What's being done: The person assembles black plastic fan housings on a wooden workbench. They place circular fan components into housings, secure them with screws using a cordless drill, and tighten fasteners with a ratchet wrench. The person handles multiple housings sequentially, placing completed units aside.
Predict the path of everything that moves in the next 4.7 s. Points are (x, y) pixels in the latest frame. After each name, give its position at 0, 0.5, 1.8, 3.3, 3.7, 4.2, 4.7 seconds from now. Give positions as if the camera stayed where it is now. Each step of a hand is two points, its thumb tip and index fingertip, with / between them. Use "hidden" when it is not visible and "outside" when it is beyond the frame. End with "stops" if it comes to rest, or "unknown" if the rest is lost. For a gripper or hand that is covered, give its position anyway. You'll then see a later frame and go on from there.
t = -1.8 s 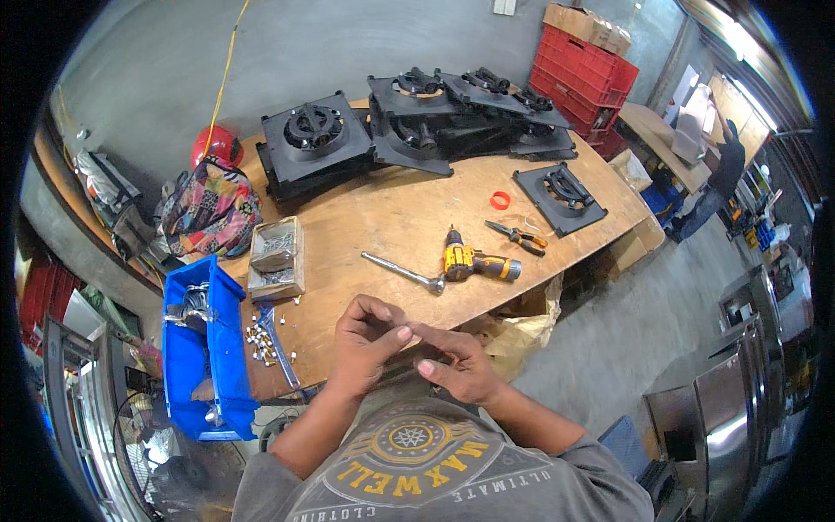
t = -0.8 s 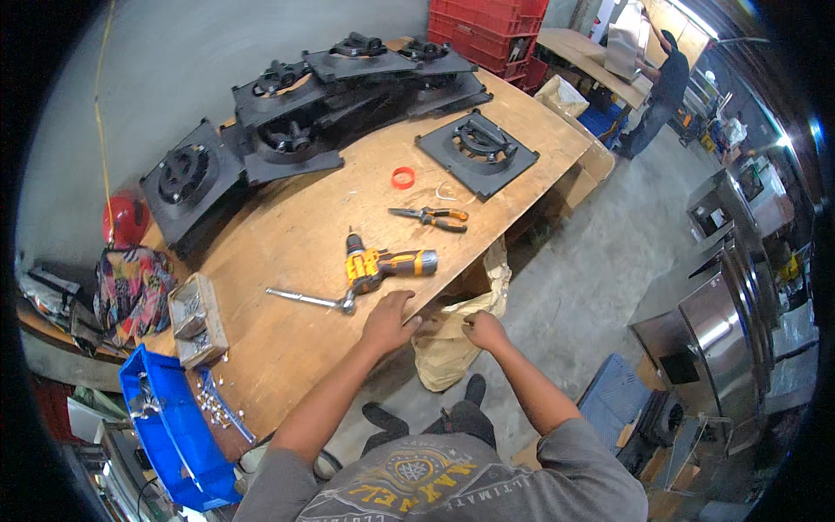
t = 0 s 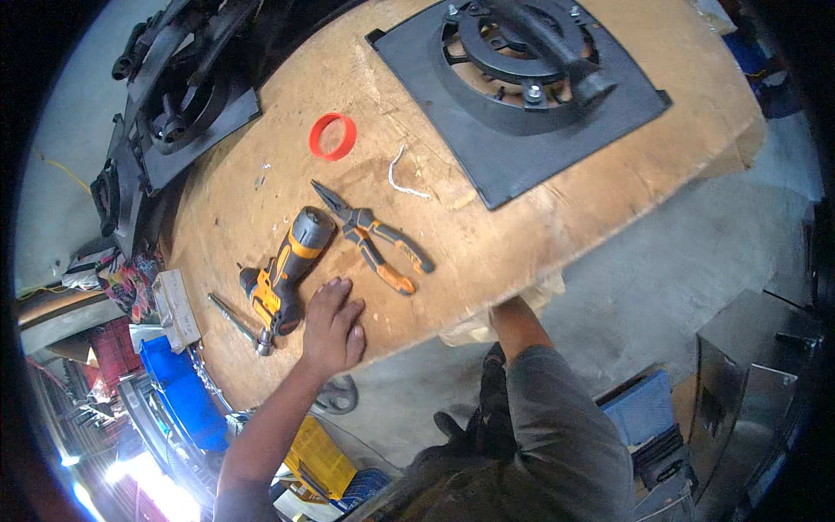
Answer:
round black perforated burner ring: hidden hidden (418, 446) (198, 342) stops
tan paper sack: (472, 329) hidden (490, 304) stops
left hand: (359, 327)/(358, 302) (366, 337)/(367, 313) (392, 397)/(394, 345) (339, 396)/(344, 379) (406, 391)/(411, 371) (518, 379)/(516, 373) (597, 443)/(599, 430)
right hand: (473, 284)/(478, 277) (477, 298)/(482, 291) (471, 427)/(475, 416) (436, 429)/(455, 413) (502, 463)/(503, 460) (532, 498)/(529, 495) (575, 479)/(573, 478)

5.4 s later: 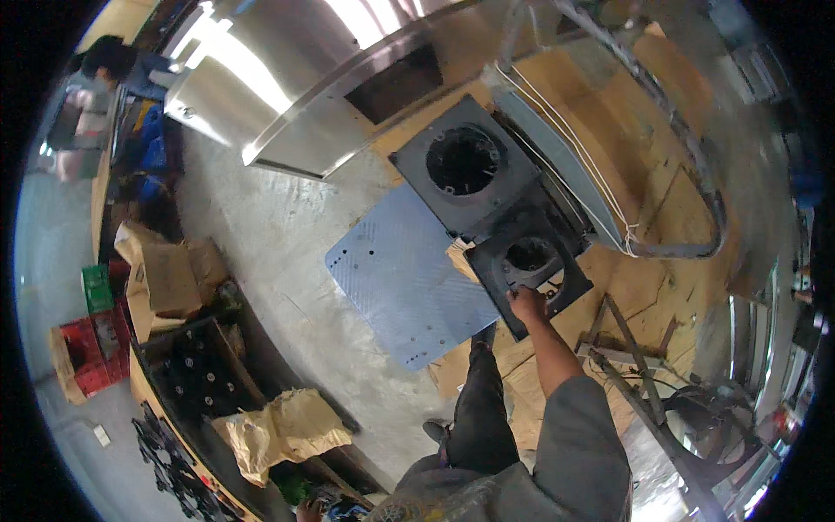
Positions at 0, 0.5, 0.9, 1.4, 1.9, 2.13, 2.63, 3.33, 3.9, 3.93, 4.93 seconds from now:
square black housing frame: (528, 271) (442, 358) (308, 521) outside outside outside outside outside stops
left hand: (319, 501)/(317, 499) (367, 467)/(347, 450) outside outside outside outside outside outside outside outside outside
right hand: (507, 293)/(520, 288) (410, 389)/(441, 366) outside/(295, 515) outside/(243, 521) outside outside outside outside outside outside outside

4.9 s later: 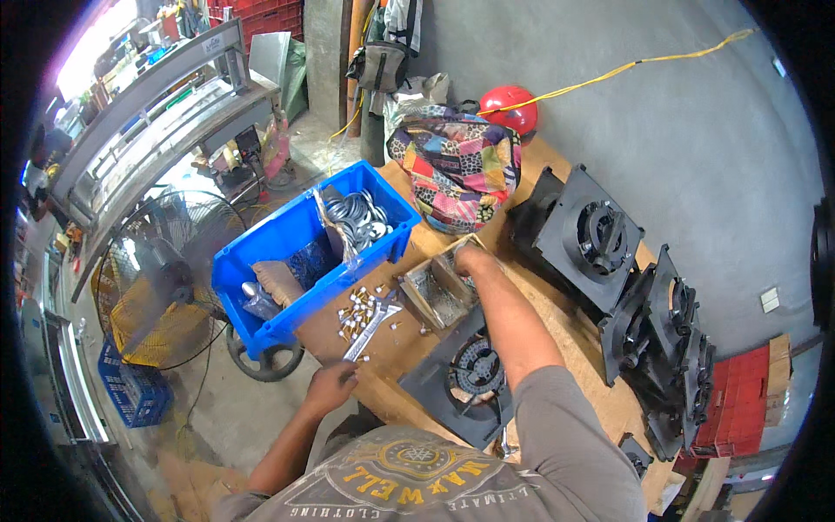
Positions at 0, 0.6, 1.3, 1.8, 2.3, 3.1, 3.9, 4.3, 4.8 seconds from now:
square black housing frame: (470, 378) (470, 378) (470, 378) (470, 378) (484, 363) stops
small bunch of silver bolts: hidden hidden (459, 290) (499, 361) (461, 389) hidden hidden hidden (492, 371)
left hand: (357, 380)/(354, 369) (342, 355)/(341, 346) (415, 320)/(416, 302) (425, 337)/(428, 338) (443, 353)/(438, 334) (428, 356)/(430, 365) (433, 352)/(439, 364) (423, 357)/(423, 364) (451, 332)/(444, 338)
right hand: (459, 269)/(460, 263) (468, 269)/(473, 266) (461, 292)/(464, 290) (498, 364)/(490, 354) (456, 393)/(458, 385) (449, 389)/(449, 384) (450, 386)/(449, 380) (452, 387)/(452, 379) (492, 379)/(489, 373)

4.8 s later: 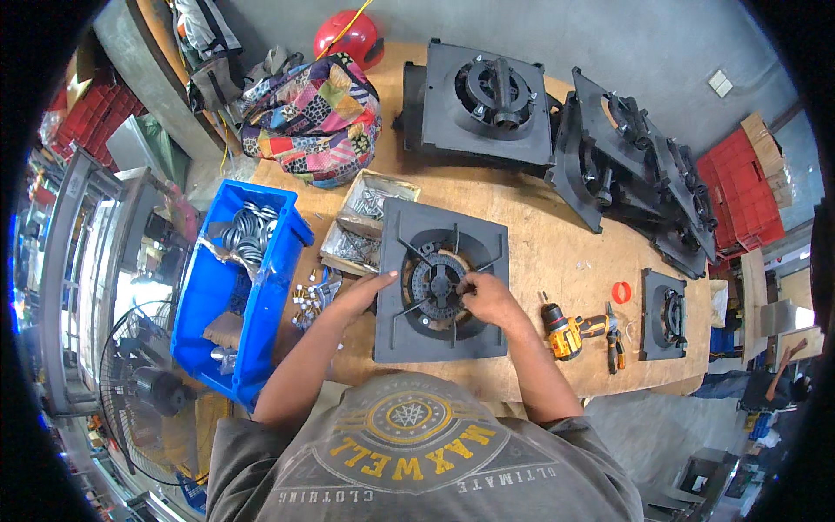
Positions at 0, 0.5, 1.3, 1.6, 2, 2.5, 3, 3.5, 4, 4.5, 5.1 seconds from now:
square black housing frame: (441, 281) (441, 292) (440, 288) (439, 289) (442, 286) (442, 286) (439, 288) (435, 289) (434, 291) (441, 297) (457, 298)
round black perforated burner ring: (438, 286) (442, 290) (441, 289) (438, 289) (443, 295) (443, 295) (450, 292) (446, 292) (443, 291) (446, 297) (457, 298)
small bunch of silver bolts: (462, 287) (447, 252) hidden hidden hidden hidden hidden hidden hidden hidden hidden
left hand: (396, 275)/(400, 282) (391, 307)/(402, 293) (385, 313)/(401, 292) (385, 316)/(404, 290) (365, 293)/(368, 277) (432, 298)/(435, 265) (384, 295)/(383, 287) (380, 296)/(386, 282) (388, 295)/(392, 284) (390, 289)/(402, 282) (376, 237)/(365, 236)
right hand: (466, 296)/(460, 290) (445, 255)/(446, 246) (429, 257)/(424, 250) (426, 255)/(424, 251) (434, 256)/(430, 250) (429, 307)/(419, 306) (487, 296)/(490, 286) (472, 298)/(475, 287) (473, 291)/(480, 271) (495, 303)/(513, 269) (573, 310)/(577, 293)

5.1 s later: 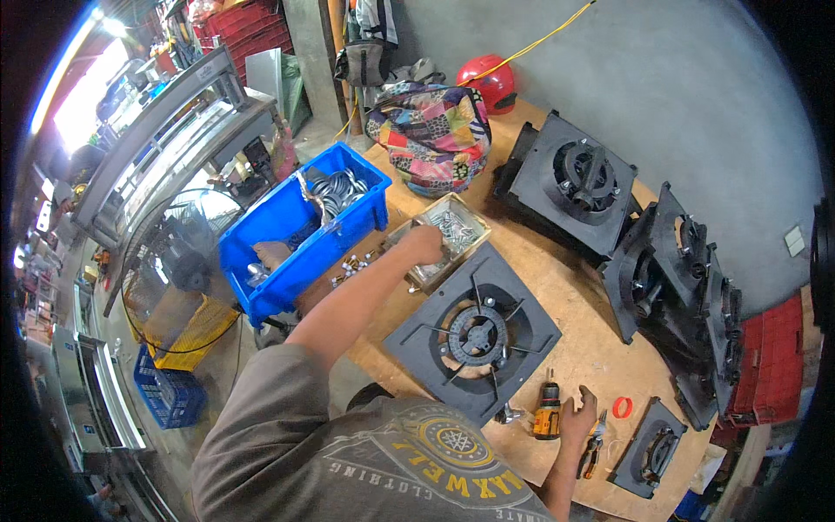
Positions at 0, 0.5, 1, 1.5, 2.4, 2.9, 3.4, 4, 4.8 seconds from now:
yellow and black cordless drill: (548, 418) (547, 416) (546, 411) (547, 411) (551, 416) (557, 412) (488, 389) (479, 396) (471, 397)
small bunch of metal nuts: hidden hidden hidden hidden (387, 302) (390, 315) (392, 327) stops
left hand: (437, 253)/(429, 248) (434, 254)/(429, 253) (434, 254)/(430, 252) (433, 257)/(429, 254) (394, 313)/(394, 309) (389, 329)/(391, 323) (410, 340)/(419, 333) unknown
right hand: (571, 400)/(582, 386) (572, 407)/(578, 403) (569, 398)/(576, 398) (571, 402)/(577, 400) (563, 430)/(574, 405) (562, 433)/(581, 406) (477, 417)/(486, 404) (466, 420)/(477, 408) (460, 419)/(475, 394)

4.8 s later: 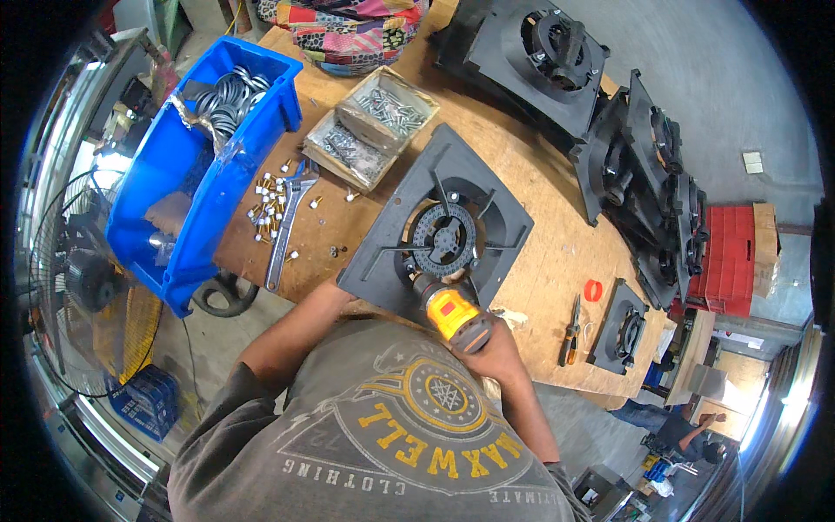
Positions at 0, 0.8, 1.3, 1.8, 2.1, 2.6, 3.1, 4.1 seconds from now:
yellow and black cordless drill: (453, 315) (457, 309) (455, 312) (463, 301) (458, 306) (471, 308) (525, 281) (516, 232)
right hand: (449, 345)/(456, 310) (453, 335)/(460, 300) (454, 334)/(462, 302) (460, 331)/(465, 311) (451, 334)/(459, 314) (464, 342)/(472, 315) (503, 310)/(519, 280) (502, 258)/(499, 232)

